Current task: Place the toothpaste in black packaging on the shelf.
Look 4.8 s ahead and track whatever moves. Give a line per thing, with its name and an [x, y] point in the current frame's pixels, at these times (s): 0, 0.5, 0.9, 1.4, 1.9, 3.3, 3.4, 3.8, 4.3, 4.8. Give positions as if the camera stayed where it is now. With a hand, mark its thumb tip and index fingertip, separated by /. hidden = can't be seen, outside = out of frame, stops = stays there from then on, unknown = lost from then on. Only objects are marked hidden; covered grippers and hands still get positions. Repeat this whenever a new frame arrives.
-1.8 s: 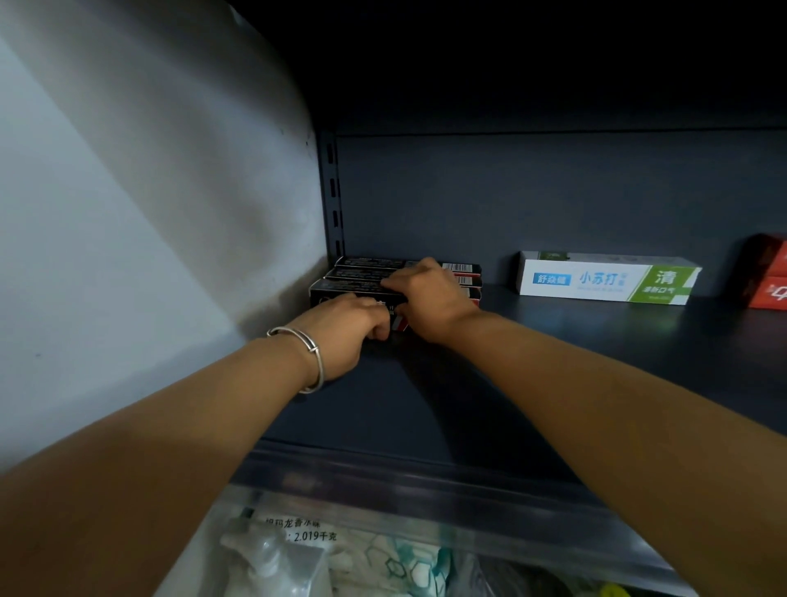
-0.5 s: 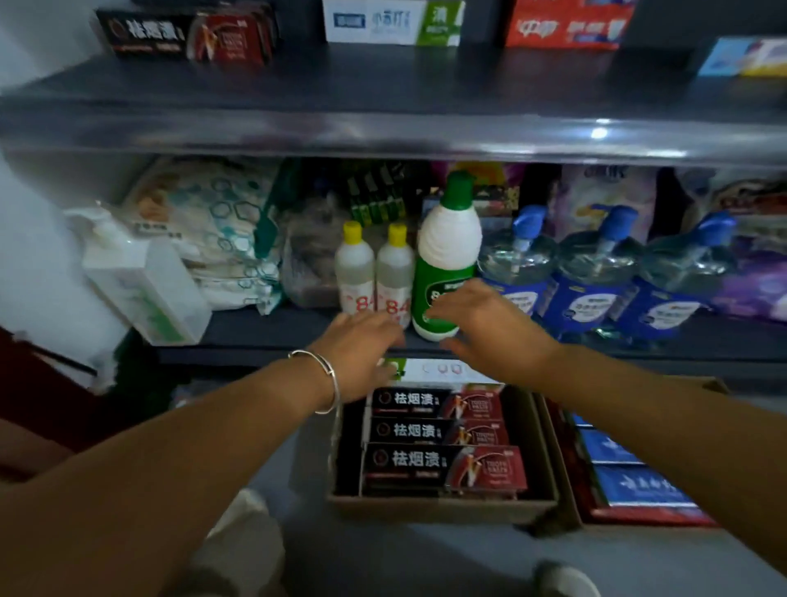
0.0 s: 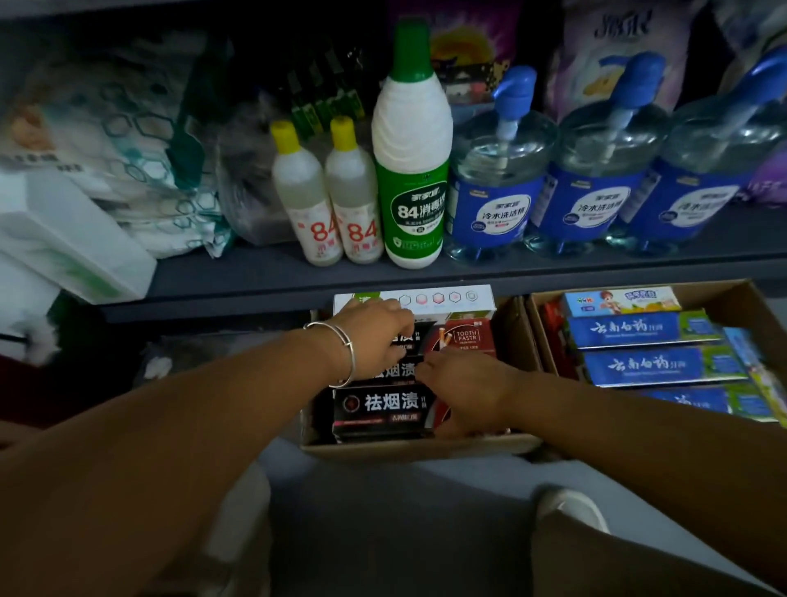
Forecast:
black and red toothpaste box: [421, 410] [456, 332] [451, 340] [452, 336] [411, 262] outside outside outside outside outside
black and red toothpaste box: hidden [427, 416] [426, 416] [428, 415] [378, 370] outside outside outside outside outside
left hand: [410, 342]/[414, 324] [416, 405]/[419, 374] [407, 429]/[420, 373] [400, 430]/[413, 372] [346, 390]/[378, 329] outside outside outside outside outside
right hand: [427, 431]/[408, 370] [461, 349]/[464, 315] [452, 355]/[454, 318] [453, 351]/[451, 315] [415, 280]/[424, 251] outside outside outside outside outside

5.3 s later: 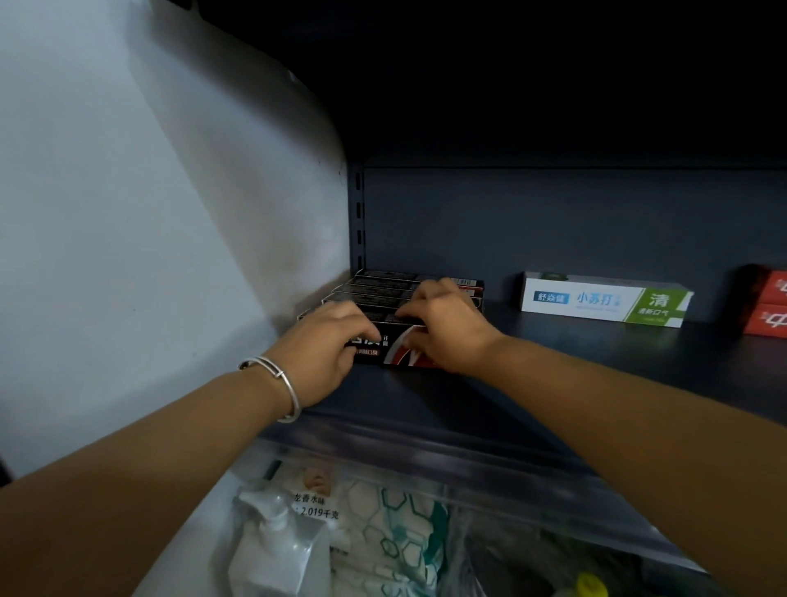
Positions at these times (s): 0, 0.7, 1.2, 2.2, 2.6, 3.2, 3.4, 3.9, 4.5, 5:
black and red toothpaste box: [389, 341] [390, 335] [392, 336] [400, 330] stops
black and red toothpaste box: outside outside outside outside outside outside outside outside outside [703, 557]
left hand: [349, 344]/[377, 333] [366, 351]/[383, 349] [371, 352]/[386, 350] outside outside outside outside outside outside outside
right hand: [401, 333]/[394, 303] [408, 329]/[403, 309] [409, 332]/[404, 308] outside/[682, 529] outside outside outside outside outside outside/[661, 495]

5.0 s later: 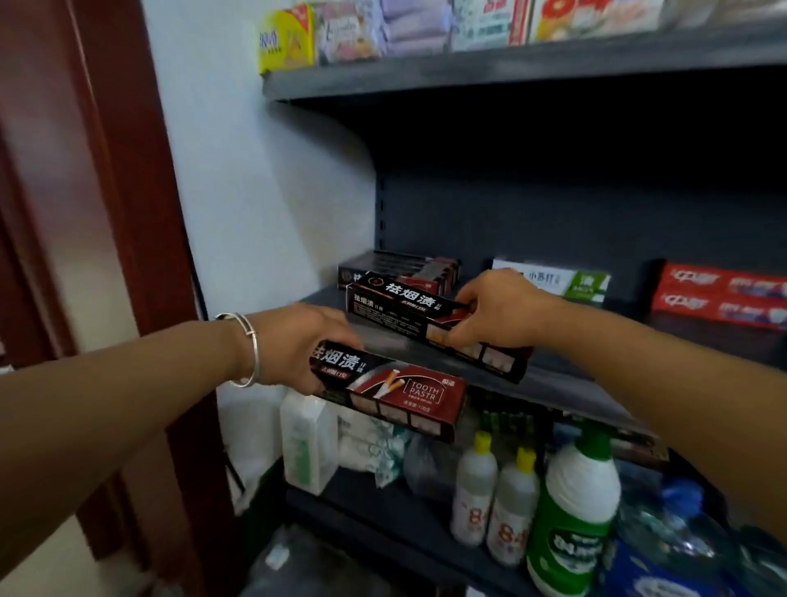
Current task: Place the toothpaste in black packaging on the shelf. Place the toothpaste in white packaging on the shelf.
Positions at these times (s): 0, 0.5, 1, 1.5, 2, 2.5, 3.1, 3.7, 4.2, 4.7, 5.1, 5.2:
black and red toothpaste box: [437, 322] [427, 274] [421, 293] [408, 292] [412, 299] [408, 295] stops
black and red toothpaste box: [373, 380] [373, 308] [372, 300] [357, 304] stops
white and green toothpaste box: outside outside outside outside outside outside outside outside outside outside outside [588, 587]
left hand: [329, 389]/[370, 354] [341, 305]/[374, 277] [343, 298]/[371, 278] [331, 301]/[356, 278] [355, 296]/[380, 277] [478, 463]/[494, 447] outside outside outside outside outside outside
right hand: [427, 334]/[453, 324] [433, 289]/[433, 254] [431, 291]/[412, 268] [422, 289]/[407, 280] [453, 297]/[435, 281] [554, 502]/[534, 483] outside outside outside outside outside/[611, 585] outside/[612, 570]

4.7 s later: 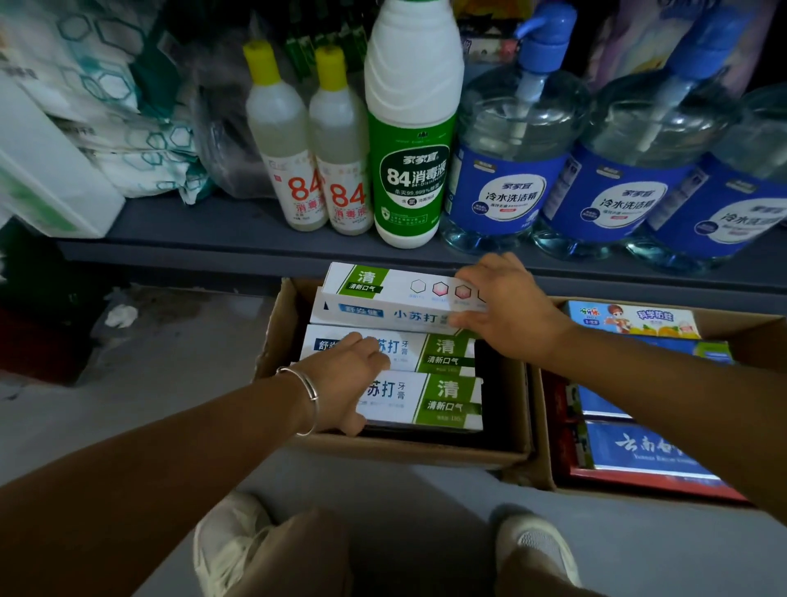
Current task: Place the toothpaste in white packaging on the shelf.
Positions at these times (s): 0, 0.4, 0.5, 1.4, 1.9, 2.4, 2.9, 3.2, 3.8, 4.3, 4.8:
white and green toothpaste box: [413, 297] [397, 217] [388, 196] [358, 33] outside hidden outside outside outside outside outside
white and green toothpaste box: [387, 399] [379, 338] [372, 319] [322, 146] outside hidden outside outside outside outside outside
left hand: [371, 413]/[394, 358] [360, 364]/[387, 294] [349, 347]/[379, 281] [292, 191]/[353, 122] outside unknown
right hand: [444, 314]/[448, 275] [436, 232]/[444, 196] [433, 211]/[442, 174] [409, 38]/[427, 4] outside unknown

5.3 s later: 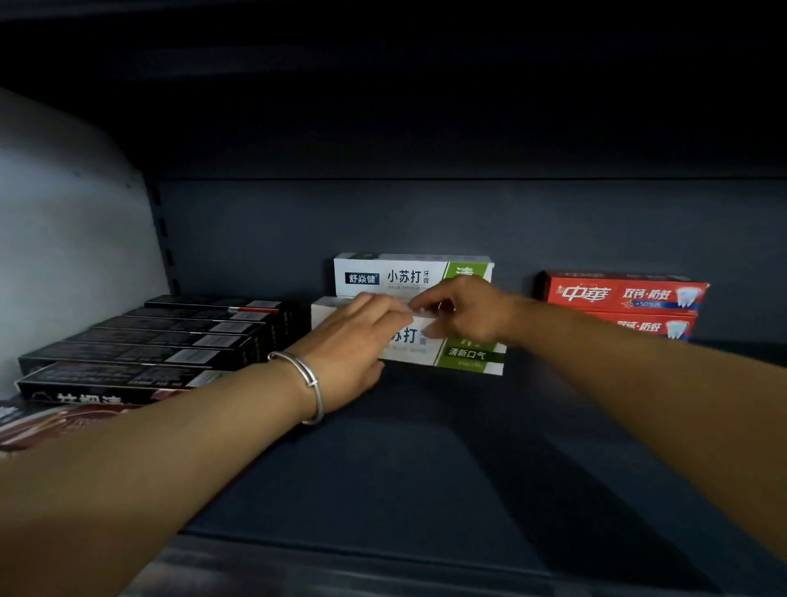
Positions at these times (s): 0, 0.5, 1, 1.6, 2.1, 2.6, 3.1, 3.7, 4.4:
left hand: [384, 355]/[420, 309] [365, 360]/[406, 343] [369, 362]/[406, 346] [461, 512]/[484, 487] outside outside outside outside outside
right hand: [427, 334]/[408, 306] [433, 320]/[412, 294] [433, 318]/[410, 291] [518, 469]/[476, 429] outside outside outside outside outside

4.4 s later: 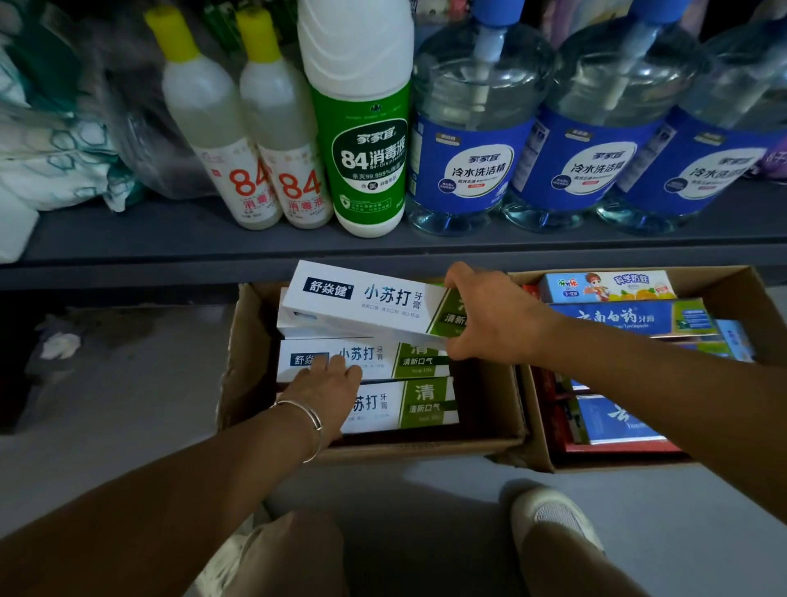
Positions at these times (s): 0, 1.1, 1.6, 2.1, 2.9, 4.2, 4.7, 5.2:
white and green toothpaste box: [384, 303] hidden hidden hidden outside outside stops
white and green toothpaste box: [366, 406] [281, 8] hidden hidden outside outside outside outside
left hand: [332, 419]/[351, 373] [65, 70]/outside unknown

